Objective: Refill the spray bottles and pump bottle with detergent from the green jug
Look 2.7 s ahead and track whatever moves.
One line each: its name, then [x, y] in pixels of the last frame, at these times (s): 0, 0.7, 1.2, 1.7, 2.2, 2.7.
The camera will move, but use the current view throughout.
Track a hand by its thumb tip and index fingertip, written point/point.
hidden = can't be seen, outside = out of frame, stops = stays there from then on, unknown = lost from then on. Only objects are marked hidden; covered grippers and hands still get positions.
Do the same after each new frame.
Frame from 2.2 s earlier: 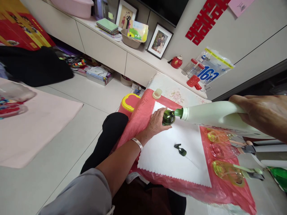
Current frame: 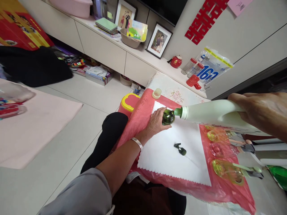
pale green detergent jug: [223, 115] [221, 115] [217, 112] [194, 100] [184, 100] [194, 115]
right hand: [246, 114]/[238, 111] [245, 115]/[237, 111] [235, 107]/[232, 104] [205, 103]/[205, 102] [193, 102]/[192, 104] [207, 114]/[205, 117]

